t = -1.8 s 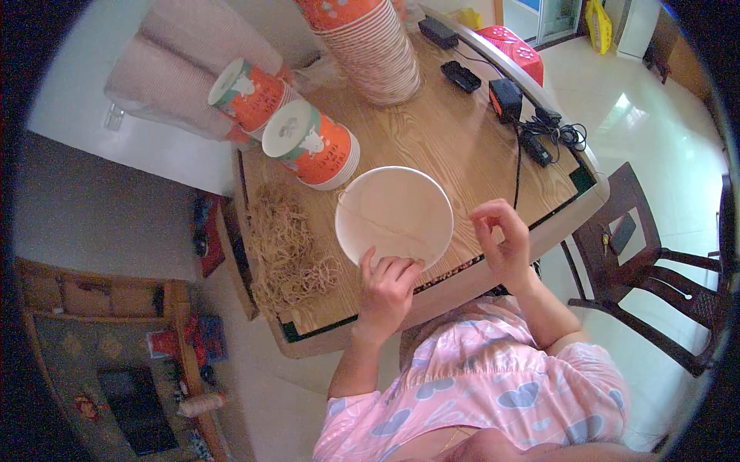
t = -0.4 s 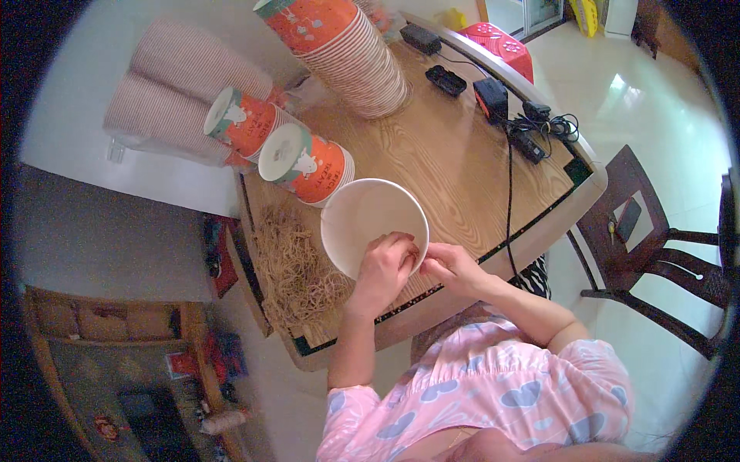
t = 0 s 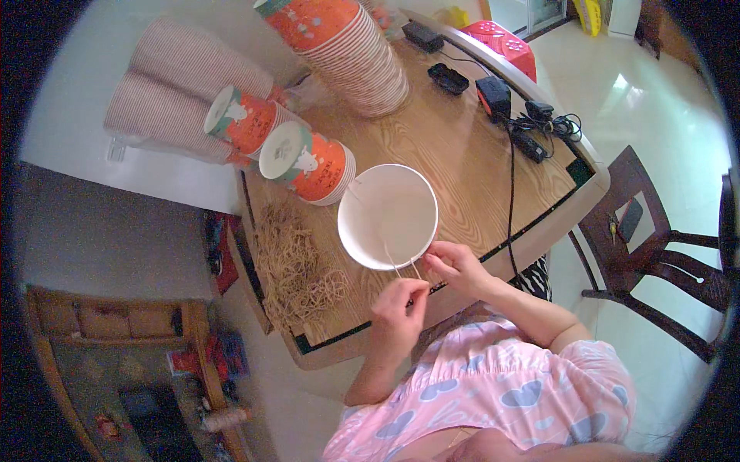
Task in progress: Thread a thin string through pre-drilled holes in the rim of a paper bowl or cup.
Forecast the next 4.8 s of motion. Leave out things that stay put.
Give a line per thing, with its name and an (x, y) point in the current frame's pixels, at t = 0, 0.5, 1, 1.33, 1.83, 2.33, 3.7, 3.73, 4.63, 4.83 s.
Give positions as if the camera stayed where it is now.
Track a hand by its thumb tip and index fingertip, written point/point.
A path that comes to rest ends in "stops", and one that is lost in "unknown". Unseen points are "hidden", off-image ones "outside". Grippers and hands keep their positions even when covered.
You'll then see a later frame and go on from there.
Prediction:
orange and white paper bowl: (388, 217) (397, 219) (394, 214) (394, 208) (399, 204) (402, 203) (406, 204) (405, 204) (402, 204) (398, 202)
thin twine string: (391, 256) (383, 261) (390, 253) (389, 247) (384, 249) (385, 245) (385, 244) (385, 244) (381, 243) (377, 240)
left hand: (425, 291)/(422, 286) (416, 268)/(422, 271) (426, 269)/(427, 270) (426, 267)/(424, 267) (418, 260)/(422, 261) (421, 255)/(425, 256) (421, 257)/(420, 257) (421, 257)/(420, 257) (415, 256)/(414, 254) (409, 255)/(411, 254)
right hand: (429, 258)/(425, 259) (429, 286)/(429, 286) (433, 265)/(424, 261) (422, 259)/(414, 259) (430, 259)/(430, 258) (430, 269)/(433, 267) (430, 261)/(429, 263) (431, 260)/(429, 264) (443, 253)/(448, 268) (445, 250)/(444, 256)

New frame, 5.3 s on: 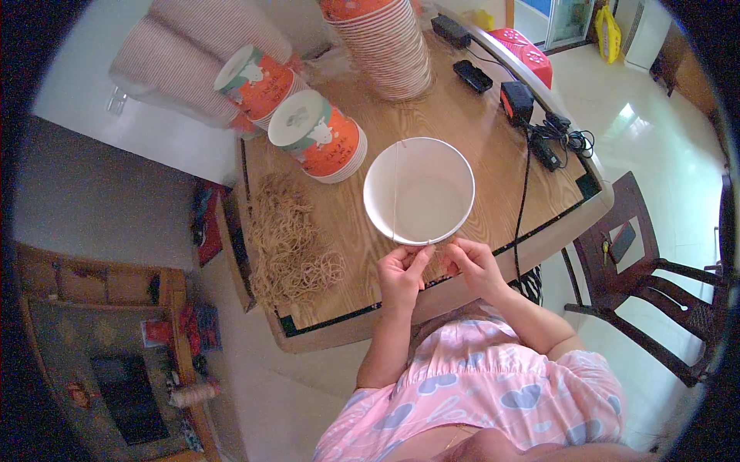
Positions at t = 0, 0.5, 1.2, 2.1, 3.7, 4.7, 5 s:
left hand: (428, 246)/(429, 246) (426, 248)/(429, 239) (434, 248)/(436, 237) (439, 259)/(433, 253) (430, 252)/(429, 247) stops
right hand: (447, 250)/(445, 264) (446, 249)/(446, 252) (436, 250)/(432, 253) (444, 252)/(439, 247) (448, 250)/(448, 243) (446, 254)/(449, 249) (445, 258)/(447, 251)

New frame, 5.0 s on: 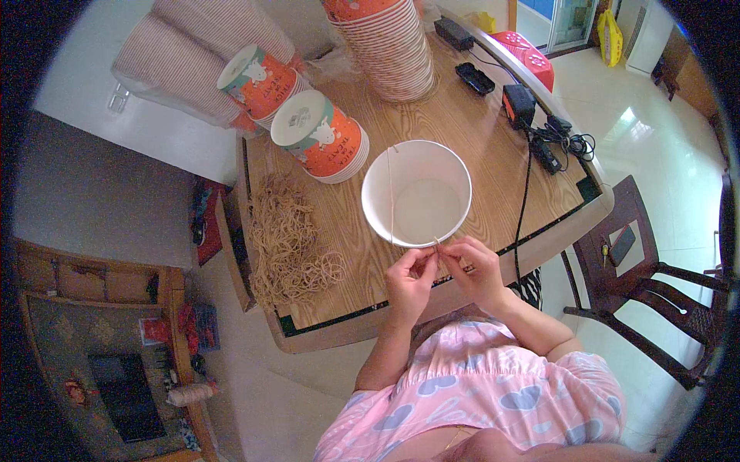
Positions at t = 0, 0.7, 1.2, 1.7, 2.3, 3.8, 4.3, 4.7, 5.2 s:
right hand: (445, 259)/(447, 252) (452, 252)/(446, 245) (447, 253)/(444, 251) (445, 256)/(446, 255) (446, 256)/(443, 256) (446, 255)/(446, 248) (444, 252)/(441, 246) (443, 253)/(440, 249) (444, 240)/(441, 241)

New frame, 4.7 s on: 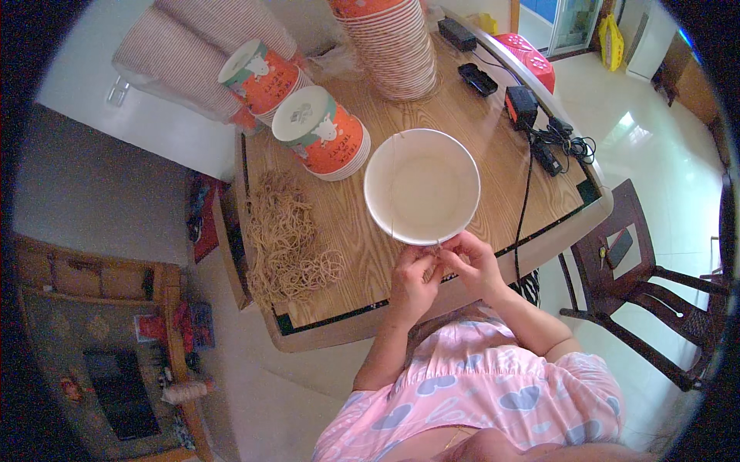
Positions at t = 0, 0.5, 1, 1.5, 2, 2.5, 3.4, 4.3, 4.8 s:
thin twine string: (393, 226) (389, 229) (397, 217) (396, 217) (398, 216) (376, 212) (380, 205) (377, 207) (376, 212)
left hand: (441, 266)/(436, 260) (437, 260)/(435, 254) (429, 248)/(427, 242) (431, 247)/(431, 241) (426, 248)/(424, 242) (426, 245)/(423, 234) stops
right hand: (444, 252)/(441, 249) (446, 240)/(443, 241) (441, 255)/(438, 249) (442, 253)/(436, 246) (445, 244)/(443, 243) (444, 241)/(445, 238) (441, 247)/(441, 244) (437, 234)/(435, 231) (439, 237)/(437, 234)

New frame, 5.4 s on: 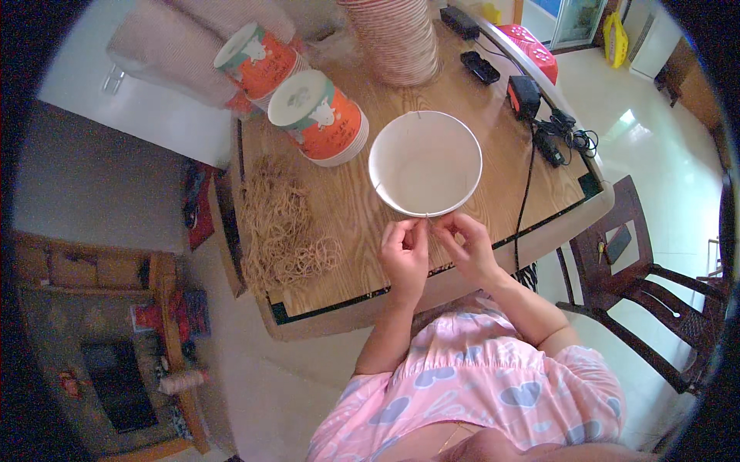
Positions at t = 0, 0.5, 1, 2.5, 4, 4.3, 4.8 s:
orange and white paper bowl: (425, 165) (423, 161) (415, 172) (399, 178) (400, 181) (405, 181) (408, 184)
thin twine string: (382, 182) (390, 181) (433, 207) (437, 211) (431, 216) stops
left hand: (422, 221)/(419, 222) (430, 215)/(436, 196) (432, 213)/(436, 197) (436, 217)/(438, 202) (436, 220)/(438, 203) (428, 220)/(429, 202) (431, 225)/(438, 210)
right hand: (439, 232)/(438, 226) (449, 218)/(447, 214) (448, 210)/(449, 207) (444, 219)/(444, 216) (440, 218)/(438, 214) (451, 220)/(453, 206) (442, 228)/(445, 220)

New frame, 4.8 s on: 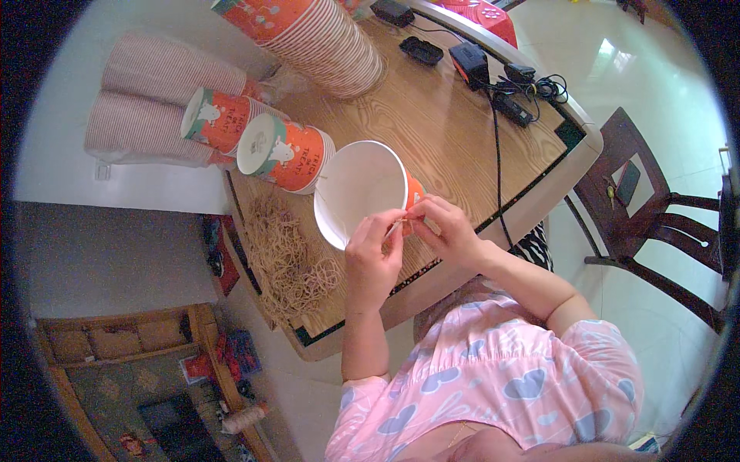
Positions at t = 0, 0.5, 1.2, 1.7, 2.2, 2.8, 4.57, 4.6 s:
orange and white paper bowl: (367, 195) (363, 194) (361, 194) (363, 196) (359, 191) (356, 189) (354, 215) (358, 214)
thin twine string: (400, 221) (407, 216) (405, 222) (400, 224) (393, 220) (389, 216) (391, 237) (391, 238)
left hand: (398, 228)/(398, 213) (403, 228)/(408, 213) (398, 227)/(404, 210) (399, 227)/(397, 194) (390, 226)/(384, 198) (390, 221)/(387, 202) (335, 251)/(310, 232) (334, 253)/(309, 235)
right hand: (415, 226)/(414, 219) (413, 227)/(412, 220) (418, 223)/(423, 216) (408, 230)/(410, 224) (409, 232)/(415, 228) (406, 228)/(409, 223) (373, 222)/(350, 187) (384, 207)/(358, 171)

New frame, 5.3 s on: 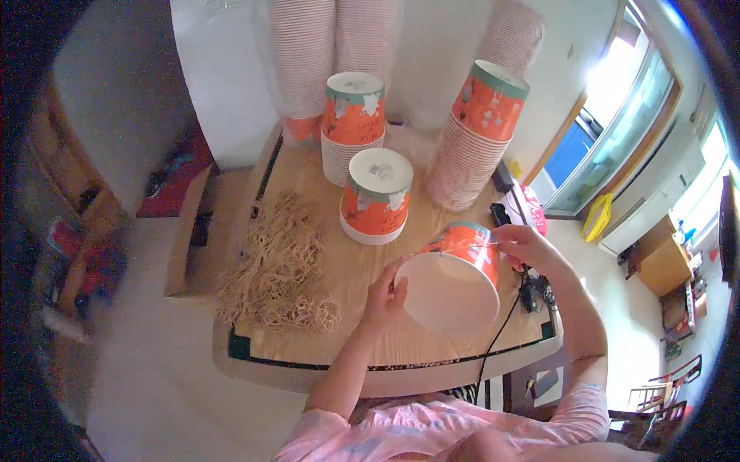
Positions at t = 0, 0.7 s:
orange and white paper bowl: (451, 281) (517, 64)
left hand: (408, 282)/(407, 258) (437, 312)/(435, 288)
right hand: (499, 247)/(492, 235) (558, 72)/(555, 57)

